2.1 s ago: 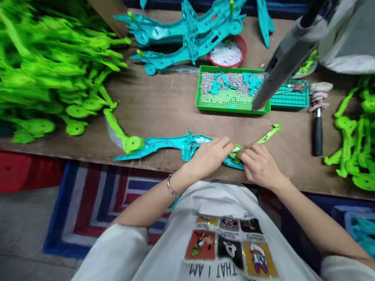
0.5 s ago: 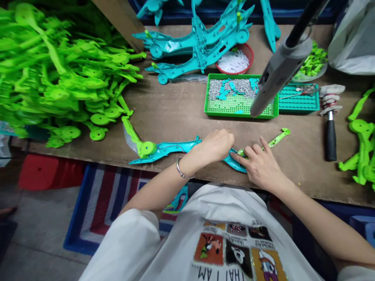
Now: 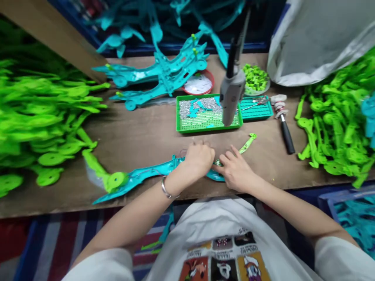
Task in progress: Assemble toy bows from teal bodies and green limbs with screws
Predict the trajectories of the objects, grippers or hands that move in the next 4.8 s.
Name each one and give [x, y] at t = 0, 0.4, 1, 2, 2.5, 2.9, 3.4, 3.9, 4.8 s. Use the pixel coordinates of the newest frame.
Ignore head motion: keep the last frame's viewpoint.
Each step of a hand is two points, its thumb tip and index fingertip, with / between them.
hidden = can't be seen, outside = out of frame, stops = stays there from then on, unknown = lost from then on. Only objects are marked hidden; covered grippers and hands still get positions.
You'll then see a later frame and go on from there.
bunch of clear plastic blade inserts: hidden hidden hidden hidden [139, 103] [157, 117] [150, 115] [155, 115] [155, 115]
single clear plastic blade insert: hidden hidden hidden hidden [222, 143] [222, 143] [227, 146] [262, 168] [244, 157]
left hand: [211, 155]/[211, 158] [209, 158]/[210, 161] [152, 145]/[153, 139] [160, 115]/[150, 105] [167, 129]/[95, 110] [162, 130]/[127, 109] [179, 132]/[155, 110] [248, 186]/[246, 171] [209, 172]/[213, 150]
right hand: [223, 171]/[212, 166] [285, 98]/[283, 86] [292, 60]/[301, 41] unknown

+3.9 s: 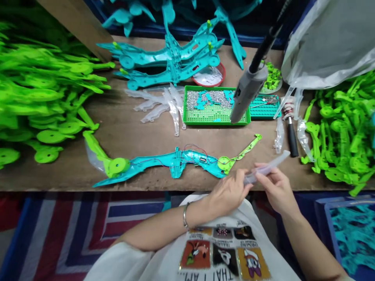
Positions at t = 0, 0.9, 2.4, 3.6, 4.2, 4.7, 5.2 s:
single clear plastic blade insert: [267, 168] [248, 155] [250, 152] [252, 156] stops
left hand: [249, 184]/[248, 169] [212, 167]/[219, 145] [237, 169]/[244, 156] [234, 168]/[247, 155] [231, 171]/[241, 161] [231, 173]/[242, 164] [230, 172]/[227, 149]
right hand: [260, 173]/[259, 161] [248, 156]/[249, 154] [251, 145]/[255, 151] [314, 126]/[312, 125] [317, 111]/[320, 106] [305, 120]/[298, 115] [328, 126]/[363, 103]

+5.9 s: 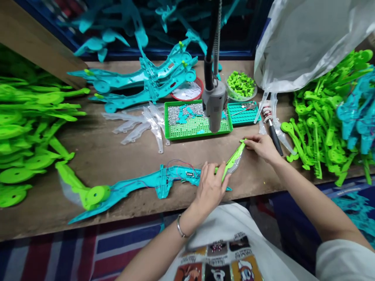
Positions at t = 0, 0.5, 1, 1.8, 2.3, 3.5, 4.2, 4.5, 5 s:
gray electric screwdriver: [214, 105] [214, 105] [214, 105] [214, 105] [214, 105] [214, 105] [214, 105] [214, 105] [246, 90]
single clear plastic blade insert: [236, 164] [236, 164] [237, 165] [233, 170] [234, 168] [233, 164] [223, 162] stops
green bow limb cover: [233, 158] [233, 158] [235, 158] [232, 162] [237, 159] [233, 157] [221, 157] [216, 159] [216, 159]
left hand: [228, 175]/[226, 162] [228, 177]/[228, 163] [227, 180]/[230, 165] [220, 166]/[217, 158] [220, 181]/[218, 175] [217, 170]/[215, 171] [204, 167]/[204, 163] [207, 175]/[202, 160] [218, 185]/[204, 160]
right hand: [242, 141]/[243, 140] [241, 144]/[244, 141] [242, 141]/[247, 141] [230, 161]/[234, 157] [228, 166]/[232, 158] [216, 177]/[218, 175] [230, 171]/[234, 172] [202, 139]/[216, 107] [207, 96]/[214, 90]

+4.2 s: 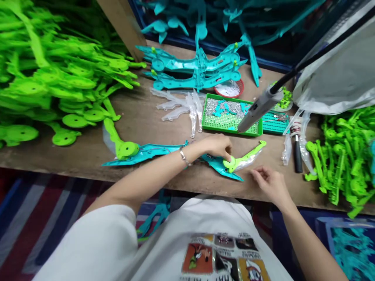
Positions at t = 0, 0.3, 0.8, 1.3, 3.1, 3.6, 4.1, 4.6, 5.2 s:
gray electric screwdriver: [260, 108] [260, 108] [288, 93] [274, 101] [288, 135] [274, 103] [300, 103] [296, 145] [301, 111]
left hand: [230, 160]/[229, 156] [234, 168]/[232, 153] [240, 180]/[232, 154] [240, 179]/[232, 154] [240, 180]/[232, 155] [239, 180]/[236, 157] [239, 179]/[240, 160] stops
right hand: [253, 171]/[255, 173] [244, 134]/[264, 109] [262, 98]/[268, 94] [254, 103]/[259, 102] [250, 141]/[252, 131] [255, 105]/[258, 105] [266, 109]/[270, 105] [268, 144]/[271, 140] [271, 114]/[276, 110]

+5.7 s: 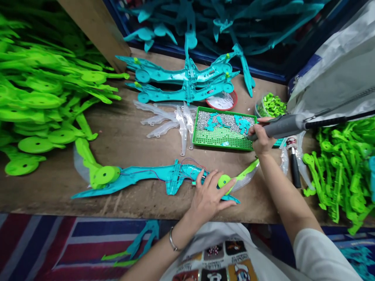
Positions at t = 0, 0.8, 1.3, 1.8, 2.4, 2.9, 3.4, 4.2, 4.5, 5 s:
teal toy bow body with green limbs: [174, 176] [174, 176] [174, 176] [174, 176] [174, 176] [174, 176] [174, 176] [178, 178] [207, 185] [216, 189]
gray electric screwdriver: [280, 127] [313, 149] [317, 146] [341, 179] [343, 186] [331, 156] [296, 150] [281, 127] stops
single clear plastic blade insert: [245, 180] [245, 180] [245, 180] [245, 180] [245, 180] [245, 180] [245, 180] [248, 185] [276, 185] [277, 193]
green bow limb cover: [241, 175] [241, 175] [241, 175] [241, 175] [241, 175] [241, 175] [241, 175] [244, 179] [271, 181] [274, 187]
left hand: [235, 202]/[236, 180] [234, 199]/[235, 180] [233, 199]/[235, 181] [250, 180]/[254, 173] [250, 183]/[247, 181] [246, 189]/[249, 175] [243, 186]/[247, 176] [174, 195]/[166, 166] [204, 204]/[195, 173] [219, 175]/[218, 159]
right hand: [256, 124]/[260, 122] [284, 144]/[287, 141] [285, 143]/[286, 139] [295, 175]/[298, 166] [289, 181]/[292, 171] [296, 149]/[300, 146] [270, 149]/[274, 149] [256, 171]/[272, 163] [247, 195]/[250, 194] [233, 202]/[228, 197]

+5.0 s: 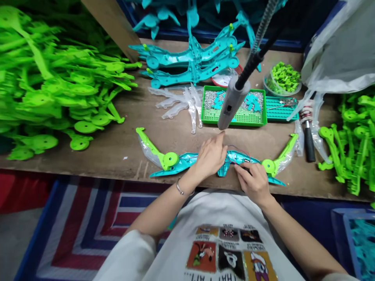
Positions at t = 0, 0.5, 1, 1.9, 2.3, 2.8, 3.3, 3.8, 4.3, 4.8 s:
left hand: [226, 147]/[225, 134] [235, 150]/[239, 140] [235, 150]/[237, 151] [226, 157]/[232, 155] [229, 159]/[235, 157] [232, 159]/[230, 159] [227, 156]/[227, 157] [225, 166]/[227, 166] [229, 168]/[231, 168] [225, 162]/[228, 145]
right hand: [241, 172]/[235, 166] [244, 179]/[239, 169] [254, 161]/[250, 157] [240, 156]/[238, 156] [239, 156]/[236, 156] [238, 172]/[237, 163] [236, 168]/[231, 163] [236, 162]/[232, 163] [235, 158]/[232, 149] [236, 160]/[233, 147]

